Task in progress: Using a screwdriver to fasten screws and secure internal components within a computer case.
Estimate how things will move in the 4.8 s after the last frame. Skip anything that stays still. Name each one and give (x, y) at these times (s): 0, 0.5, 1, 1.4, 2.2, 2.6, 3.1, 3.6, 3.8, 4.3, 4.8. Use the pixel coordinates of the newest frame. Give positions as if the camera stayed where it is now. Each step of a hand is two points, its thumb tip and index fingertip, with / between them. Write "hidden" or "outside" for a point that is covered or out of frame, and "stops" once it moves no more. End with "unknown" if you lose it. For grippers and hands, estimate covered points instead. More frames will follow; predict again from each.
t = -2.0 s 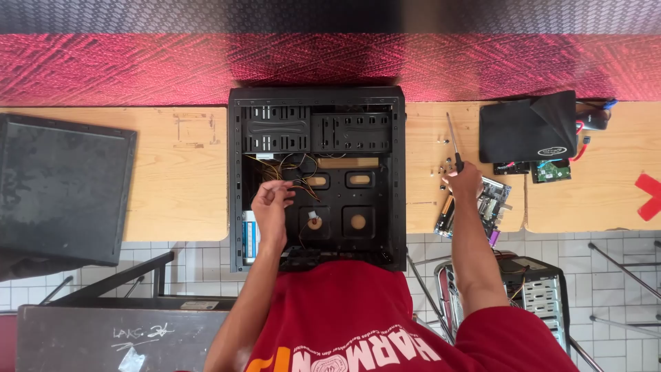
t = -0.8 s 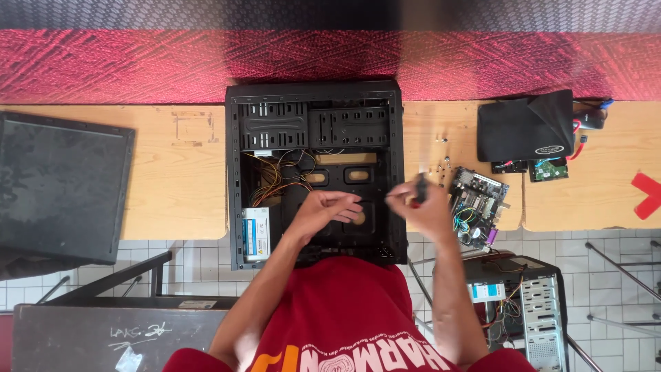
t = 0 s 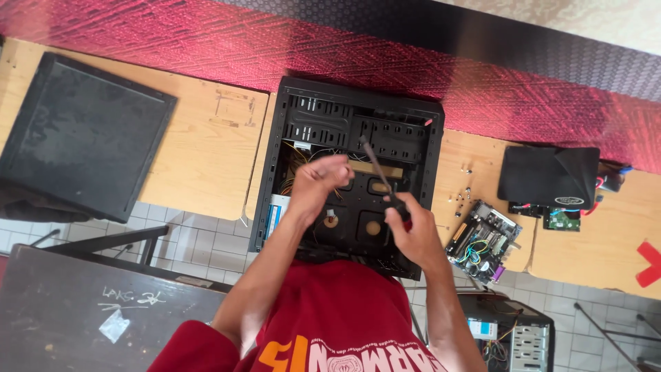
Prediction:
red and black handled screwdriver: (391, 193) (388, 207) (384, 216) (378, 227) (399, 171) (381, 127) (352, 109) (336, 100) (318, 100) (286, 102) (280, 98)
small metal screw: hidden (339, 164) (334, 175) (326, 183) (332, 160) (313, 137) (300, 134) (294, 134) (292, 133) hidden hidden
left hand: (350, 171)/(345, 156) (341, 167)/(335, 147) (337, 173)/(334, 162) (327, 181)/(328, 171) (330, 160)/(331, 151) (328, 171)/(314, 153) (320, 177)/(301, 147) (321, 179)/(302, 146) (321, 177)/(303, 147) (322, 182)/(301, 149) (317, 162)/(291, 146)
right hand: (387, 209)/(385, 202) (394, 219)/(383, 203) (398, 231)/(385, 218) (400, 240)/(390, 233) (455, 169)/(448, 170) (433, 103)/(435, 106) (376, 76)/(390, 80) (344, 73)/(361, 67) (315, 91)/(321, 65) (286, 98)/(265, 81) (281, 98)/(260, 86)

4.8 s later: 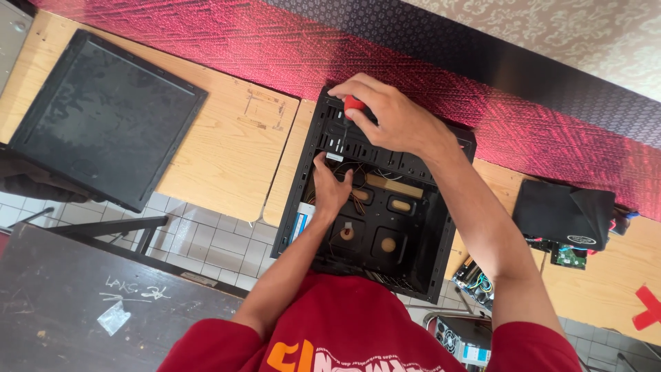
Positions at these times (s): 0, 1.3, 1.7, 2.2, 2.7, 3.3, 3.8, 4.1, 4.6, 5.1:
red and black handled screwdriver: (350, 111) (343, 119) (348, 125) (340, 138) (339, 137) (338, 136) (347, 128) (353, 123) (362, 115) (397, 135)
left hand: (349, 172)/(324, 154) (342, 163)/(325, 151) (343, 163)/(325, 153) (344, 164)/(327, 152) (343, 164)/(326, 152) (344, 162)/(327, 151) (341, 165)/(336, 156) (344, 164)/(326, 152) (346, 164)/(325, 154) (343, 156)/(345, 146)
right hand: (351, 111)/(333, 96) (345, 119)/(329, 117) (328, 123)/(323, 118) (326, 143)/(309, 138) (325, 114)/(330, 107) (322, 131)/(315, 131) (316, 142)/(308, 131) (346, 130)/(328, 112) (359, 126)/(354, 111) (424, 146)/(407, 137)

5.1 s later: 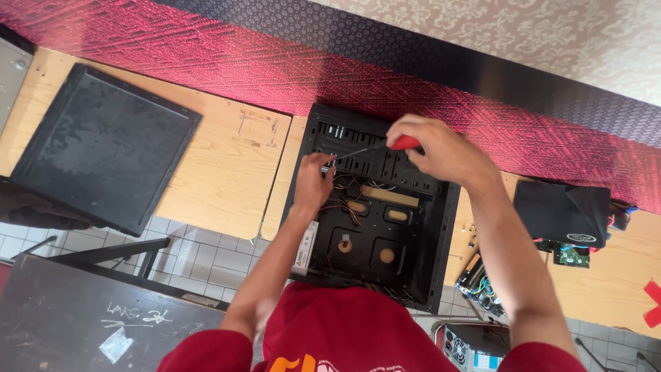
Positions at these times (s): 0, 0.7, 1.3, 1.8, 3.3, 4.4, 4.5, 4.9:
red and black handled screwdriver: (380, 145) (404, 182) (449, 228) (456, 233) (444, 221) (402, 114) (399, 113) (392, 110)
small metal screw: (335, 159) (342, 162) (388, 181) (393, 187) (384, 191) (347, 129) stops
left hand: (333, 168)/(334, 158) (338, 162)/(340, 160) (389, 186)/(387, 173) (397, 194)/(394, 181) (387, 191)/(386, 185) (347, 184)/(316, 176) (348, 185)/(313, 175) (346, 178)/(317, 170)
right hand: (406, 154)/(389, 146) (425, 202)/(430, 182) (466, 257)/(476, 238) (478, 260)/(489, 242) (485, 237)/(496, 231) (428, 99)/(449, 82) (419, 99)/(440, 82) (405, 100)/(426, 80)

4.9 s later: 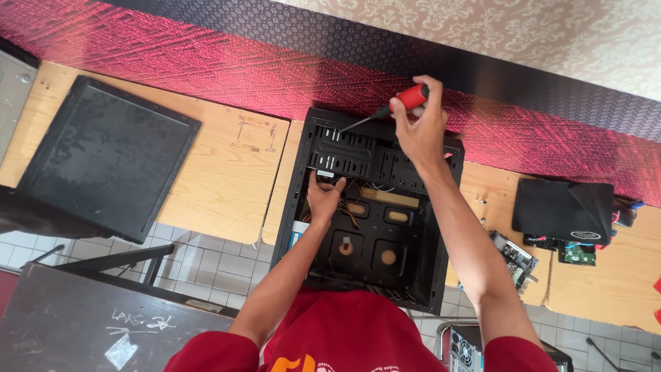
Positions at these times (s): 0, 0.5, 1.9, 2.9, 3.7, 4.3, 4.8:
red and black handled screwdriver: (383, 112) (372, 113) (353, 110) (340, 105) hidden hidden hidden
left hand: (343, 181)/(314, 173) (336, 179)/(315, 170) (336, 179)/(313, 168) (336, 178)/(314, 168) (337, 180)/(329, 177) (336, 179)/(329, 180) (335, 179)/(326, 173)
right hand: (396, 101)/(416, 81) (378, 103)/(395, 80) (354, 104)/(352, 87) (326, 94)/(333, 88) (318, 112)/(304, 100) (311, 104)/(302, 88) (323, 117)/(298, 107)

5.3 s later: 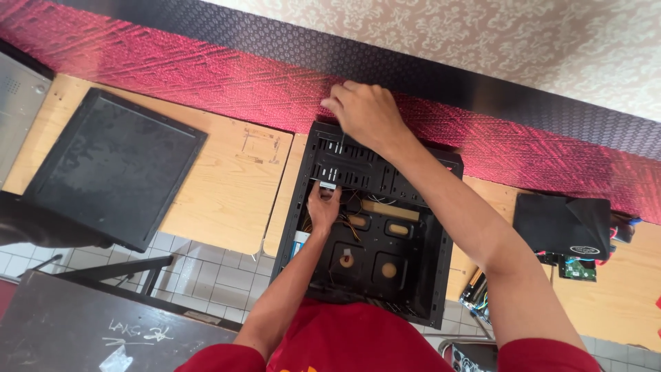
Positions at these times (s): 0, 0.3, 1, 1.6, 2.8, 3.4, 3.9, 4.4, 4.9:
red and black handled screwdriver: hidden hidden (355, 120) (345, 110) (344, 109) (346, 100) (478, 233) (476, 302) (517, 248)
left hand: (337, 190)/(331, 188) (338, 189)/(330, 183) (339, 189)/(330, 185) (337, 191)/(332, 192) (337, 191)/(331, 191) (337, 188)/(330, 188) (338, 189)/(328, 185) (336, 191)/(315, 181) (333, 192)/(310, 181)
right hand: (329, 102)/(336, 106) (330, 115)/(340, 108) (346, 87)/(357, 103) (331, 109)/(331, 100) (328, 108)/(340, 106) (327, 92)/(343, 90) (513, 244)/(495, 241) (469, 305)/(481, 279) (508, 246)/(501, 251)

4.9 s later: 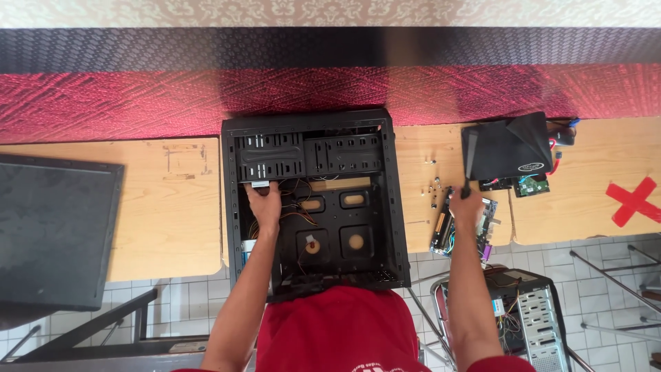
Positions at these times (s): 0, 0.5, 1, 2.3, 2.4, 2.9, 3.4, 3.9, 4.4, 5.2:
red and black handled screwdriver: (466, 187) (437, 183) (431, 182) (365, 224) (366, 223) (343, 239) (340, 239) (342, 248) (336, 254) (356, 212)
small metal screw: hidden hidden hidden (341, 235) (340, 235) (297, 191) (293, 194) (289, 208) (286, 202) (292, 193)
left hand: (272, 188)/(247, 183) (273, 187)/(246, 184) (272, 184)/(244, 179) (342, 235)/(340, 225) (341, 236)/(336, 221) (286, 190)/(290, 179) (285, 192)/(286, 183) (286, 205)/(288, 193) (281, 199)/(284, 190) (287, 189)/(290, 182)
right hand: (458, 187)/(453, 194) (436, 194)/(438, 193) (431, 191)/(436, 188) (344, 241)/(346, 235) (344, 242)/(349, 235) (354, 254)/(341, 237) (352, 256)/(337, 237) (352, 263)/(342, 244) (346, 271)/(349, 262) (418, 213)/(396, 213)

